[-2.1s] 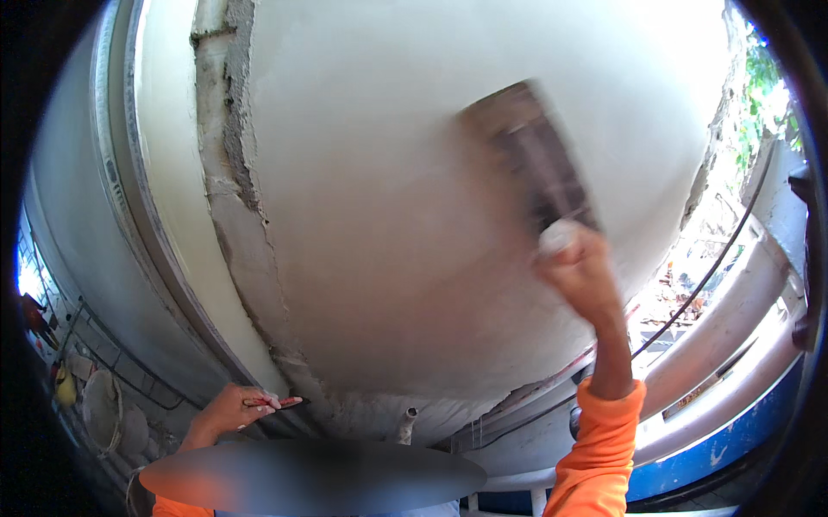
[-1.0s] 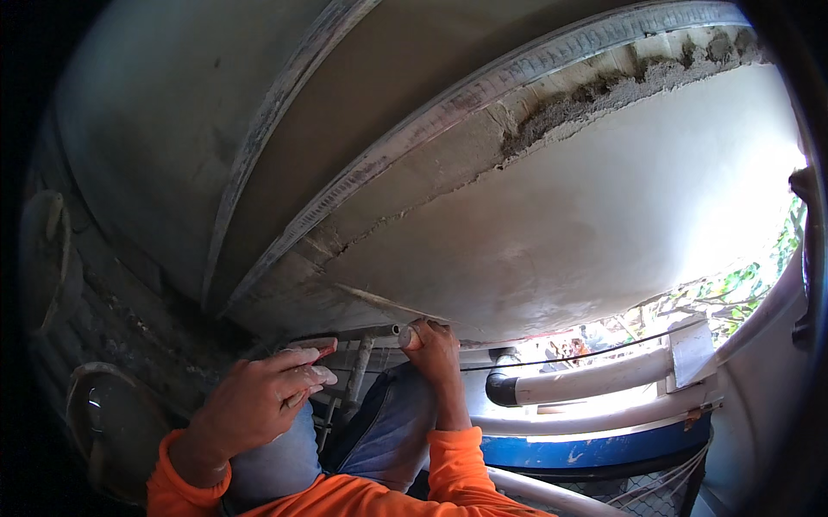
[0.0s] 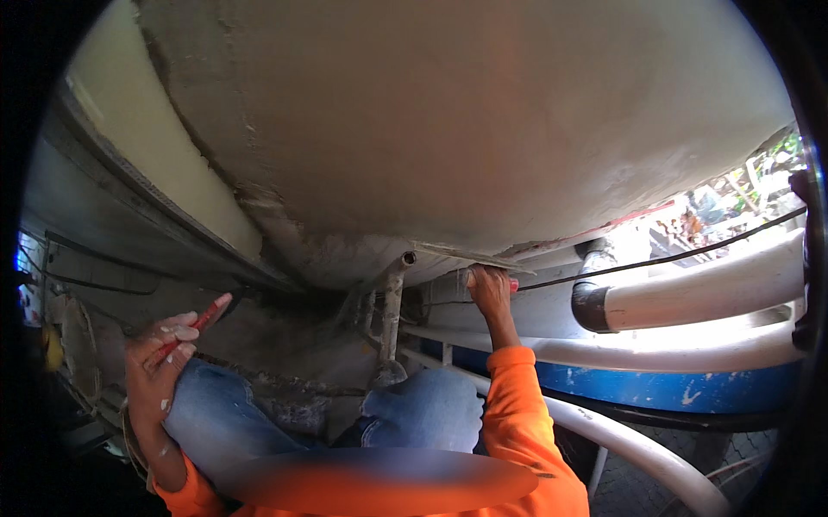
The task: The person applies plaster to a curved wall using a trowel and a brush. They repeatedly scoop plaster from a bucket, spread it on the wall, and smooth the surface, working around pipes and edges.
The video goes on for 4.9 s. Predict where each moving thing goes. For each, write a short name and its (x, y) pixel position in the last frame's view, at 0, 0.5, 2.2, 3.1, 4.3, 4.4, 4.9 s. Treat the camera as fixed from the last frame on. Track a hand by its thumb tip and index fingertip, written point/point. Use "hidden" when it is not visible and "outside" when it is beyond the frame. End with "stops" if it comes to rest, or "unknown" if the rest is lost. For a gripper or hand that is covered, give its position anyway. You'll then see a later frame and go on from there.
steel plastering trowel: (476, 261) (468, 250) (443, 246) (467, 273) (429, 307) (419, 309) (450, 329)
red-handled paintbrush: (201, 322) (196, 303) (187, 317) (113, 373) (122, 389) (145, 346) (365, 249)
left hand: (190, 350)/(192, 337) (185, 330)/(182, 315) (173, 345)/(168, 329) (110, 392)/(106, 378) (106, 405)/(105, 398) (124, 364)/(124, 354) (352, 262)/(362, 254)
right hand: (473, 275)/(476, 267) (461, 262)/(466, 256) (448, 263)/(454, 255) (464, 298)/(471, 285) (426, 342)/(436, 332) (420, 345)/(428, 332) (441, 363)/(450, 356)

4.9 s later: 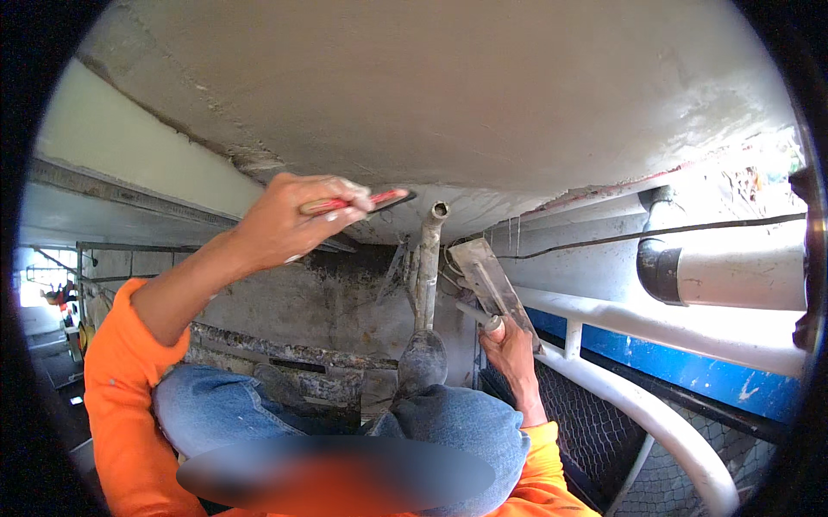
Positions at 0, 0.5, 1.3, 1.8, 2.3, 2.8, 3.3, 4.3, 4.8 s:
steel plastering trowel: (495, 292) (504, 296) (494, 203) (495, 204) (487, 181) (482, 184) (490, 212) (520, 223) (540, 224)
red-handled paintbrush: (367, 202) (436, 186) (220, 265) (220, 268) (219, 275) (221, 274) (232, 266) (212, 283) (212, 283)
left hand: (352, 219)/(364, 208) (424, 206)/(434, 199) (200, 296)/(207, 283) (204, 294)/(208, 282) (203, 300)/(205, 288) (207, 295)/(207, 283) (218, 286)/(220, 273) (202, 299)/(205, 289) (204, 300)/(208, 290)
right hand: (484, 333)/(495, 324) (488, 329)/(500, 325) (495, 225)/(501, 214) (497, 226)/(503, 217) (492, 199)/(497, 191) (492, 206)/(494, 192) (491, 232)/(499, 224) (515, 244)/(522, 239) (533, 246)/(541, 241)

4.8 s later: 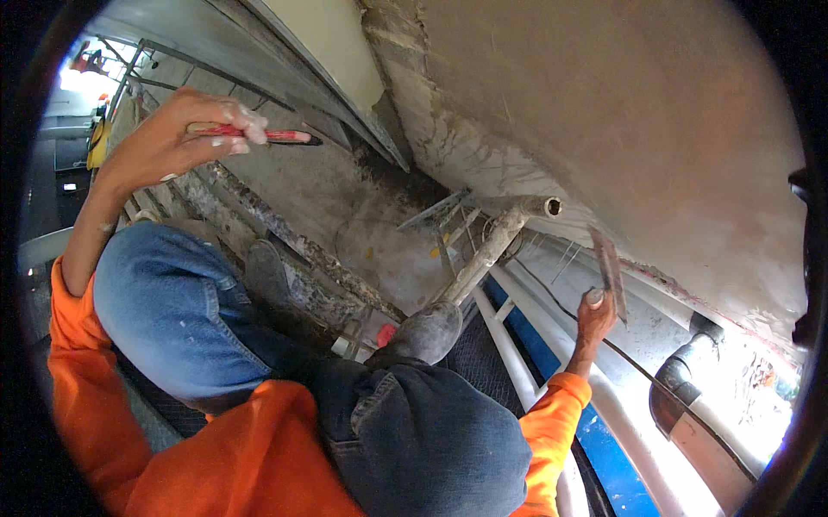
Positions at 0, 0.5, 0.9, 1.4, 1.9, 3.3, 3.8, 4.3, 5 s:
steel plastering trowel: (608, 274) (615, 275) (594, 268) (656, 227) hidden (515, 78) (420, 137) (451, 108) (383, 50)
red-handled paintbrush: (263, 134) (239, 123) (177, 112) (157, 162) (88, 98) (342, 162) (340, 163) (343, 149) (203, 143)
left hand: (240, 152)/(253, 140) (229, 144)/(245, 127) (171, 128)/(182, 104) (154, 155)/(161, 147) (82, 118)/(88, 86) (335, 156)/(354, 145) (359, 158)/(384, 150) (352, 167)/(371, 156) (207, 154)/(221, 137)
right hand: (590, 289)/(599, 290) (542, 289)/(555, 298) (527, 300)/(539, 308) (559, 276)/(574, 291) unknown

